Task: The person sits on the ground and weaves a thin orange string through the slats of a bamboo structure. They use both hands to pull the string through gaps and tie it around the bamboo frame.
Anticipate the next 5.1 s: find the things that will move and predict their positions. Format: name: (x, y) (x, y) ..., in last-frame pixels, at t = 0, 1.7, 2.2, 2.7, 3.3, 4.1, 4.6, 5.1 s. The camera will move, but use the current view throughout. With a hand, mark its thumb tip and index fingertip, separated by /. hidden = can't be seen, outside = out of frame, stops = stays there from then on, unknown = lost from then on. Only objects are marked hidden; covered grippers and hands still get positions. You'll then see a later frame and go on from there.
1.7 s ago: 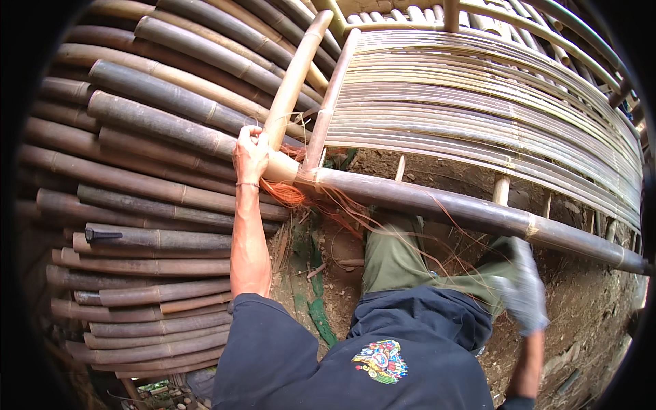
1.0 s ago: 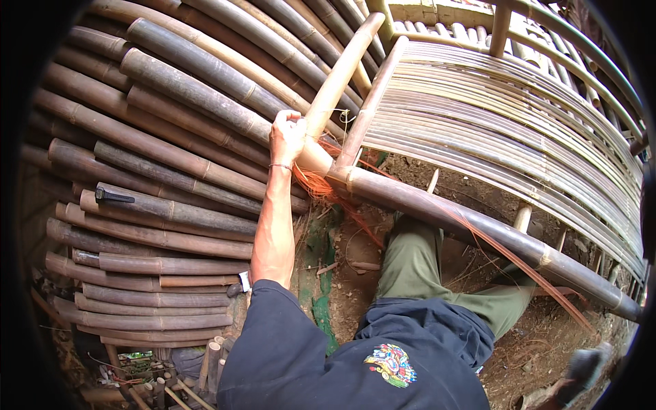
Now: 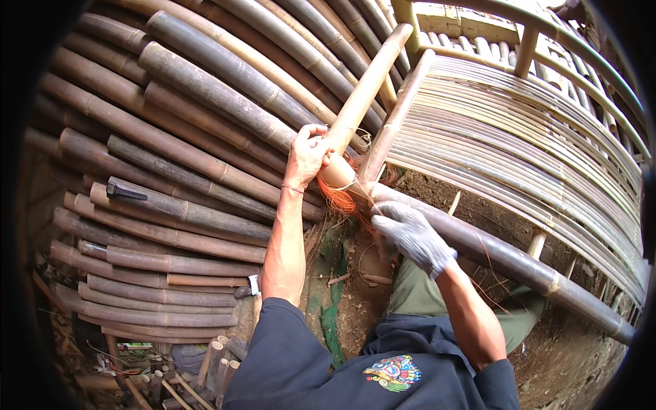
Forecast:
thin orange string: (367, 203) hidden (617, 325) (503, 322) (524, 320) (408, 368) (510, 278) (482, 296)
left hand: (329, 135)/(329, 129) (333, 133)/(327, 116) (602, 358)/(616, 320) (165, 111)/(166, 108) (489, 176)/(468, 177) (224, 196)/(222, 200) (501, 263)/(507, 289) (485, 232)/(492, 231)

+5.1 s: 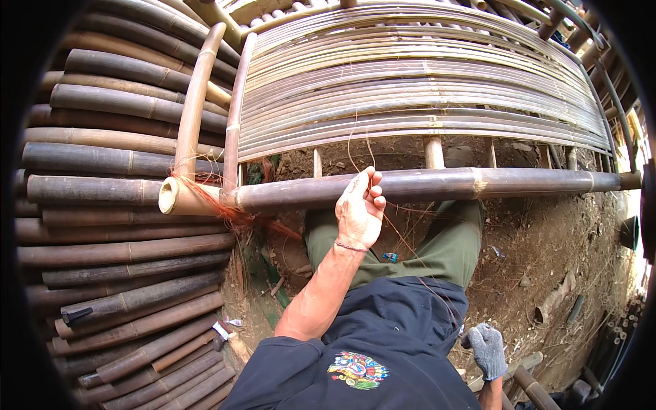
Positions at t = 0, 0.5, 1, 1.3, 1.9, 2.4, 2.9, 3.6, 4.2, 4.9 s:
thin orange string: (400, 238) (402, 250) (396, 228) (402, 240) (394, 245) (423, 244) (462, 238) (475, 175) (489, 172) (486, 167)
left hand: (360, 176)/(369, 169) (366, 200)/(376, 194) (394, 269)/(400, 275) (384, 297)/(386, 300) (388, 261)/(385, 240) (420, 236)/(427, 236) (459, 241)/(460, 243) (464, 168)/(461, 169) (481, 171)/(482, 172) (487, 169)/(483, 171)
right hand: (472, 333)/(467, 342) (481, 348)/(487, 345) (397, 274)/(388, 252) (390, 284)/(381, 258) (397, 292)/(392, 272) (408, 289)/(404, 281) (466, 240)/(462, 228) (485, 170)/(490, 177) (501, 186)/(502, 183) (489, 173)/(487, 167)

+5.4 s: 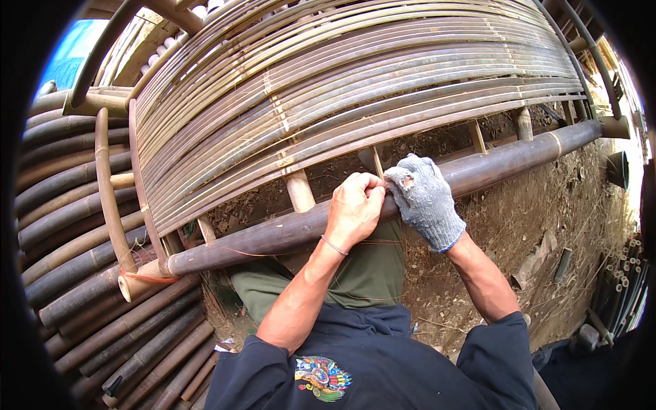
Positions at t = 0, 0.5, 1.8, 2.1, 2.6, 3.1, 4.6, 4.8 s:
thin orange string: (385, 181) (386, 183) (390, 178) (388, 177) (388, 179) (384, 182) (519, 187) (519, 198)
left hand: (381, 188)/(379, 185) (380, 183)/(381, 187) (383, 177)/(383, 177) (382, 178)/(378, 172) (383, 177)/(383, 181) (377, 188)/(378, 187) (214, 299)/(218, 296) (213, 268)/(215, 270)
right hand: (397, 189)/(389, 172) (395, 198)/(393, 184) (402, 175)/(397, 158) (392, 182)/(396, 178) (400, 179)/(396, 164) (397, 173)/(402, 170) unknown

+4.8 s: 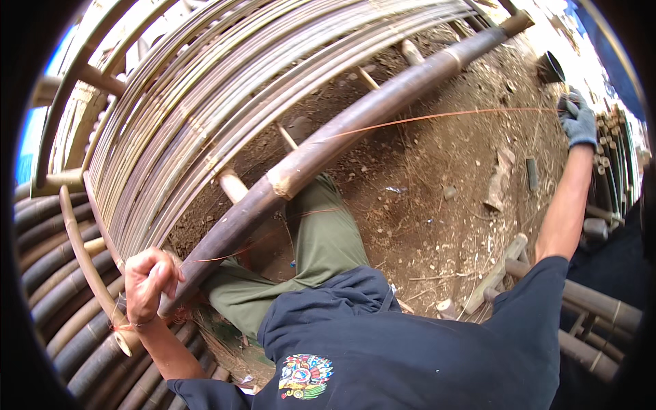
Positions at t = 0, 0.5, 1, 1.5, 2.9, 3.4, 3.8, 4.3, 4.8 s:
thin orange string: (436, 116) (345, 142) stops
thin orange string: hidden hidden (448, 217) (535, 238) (376, 236) (351, 244) (343, 278) (329, 284) (319, 274)
left hand: (168, 261)/(174, 268) (290, 257)/(280, 219) (242, 355)/(237, 345) (198, 347)/(44, 238) (138, 286)/(119, 266) (326, 283)/(339, 281) (323, 288)/(331, 285) (302, 271)/(310, 270) (299, 278)/(311, 273)
right hand: (578, 91)/(574, 86) (424, 193)/(435, 192) (480, 181)/(477, 184) (568, 219)/(555, 211) (418, 235)/(415, 241) (390, 220)/(386, 209) (378, 288)/(376, 275) (345, 306)/(345, 303) (367, 294)/(361, 275)

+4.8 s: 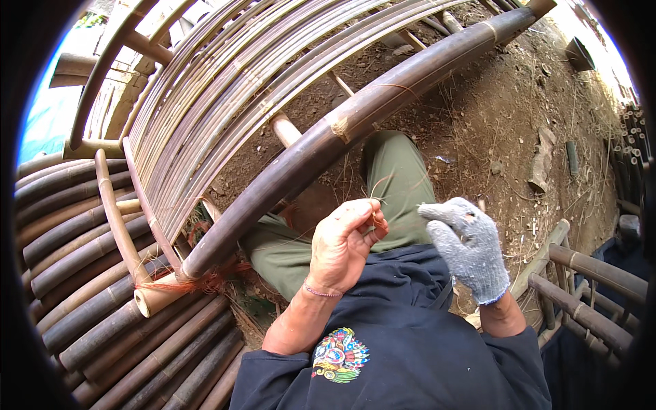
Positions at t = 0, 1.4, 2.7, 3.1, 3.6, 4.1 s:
thin orange string: (381, 205) (359, 194) (316, 232) (227, 240) (340, 212) (379, 159)
left hand: (359, 208)/(372, 205) (353, 215)/(365, 217) (65, 193)/(67, 184) (84, 72)/(99, 65) (164, 122)/(176, 109) (330, 132)/(329, 136)
right hand: (432, 231)/(427, 205) (405, 229)/(400, 203) (525, 185)/(537, 166) (295, 281)/(267, 222) (454, 158)/(446, 164) (430, 160)/(421, 161)

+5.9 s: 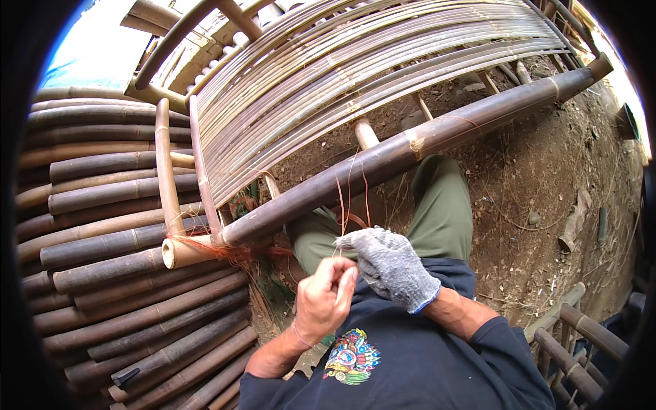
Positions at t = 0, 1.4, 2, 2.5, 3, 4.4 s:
thin orange string: (348, 215) (406, 214) (386, 245) (399, 258) (395, 262) (395, 253)
left hand: (352, 271)/(349, 265) (414, 222)/(426, 226) (421, 259)/(423, 260) (374, 215)/(389, 209) (359, 195)/(373, 194) (404, 273)/(413, 272)
right hand: (359, 258)/(345, 237) (409, 289)/(404, 285) (425, 252)/(416, 237) (430, 262)/(428, 261) (438, 260)/(434, 261) (408, 264)/(404, 259)

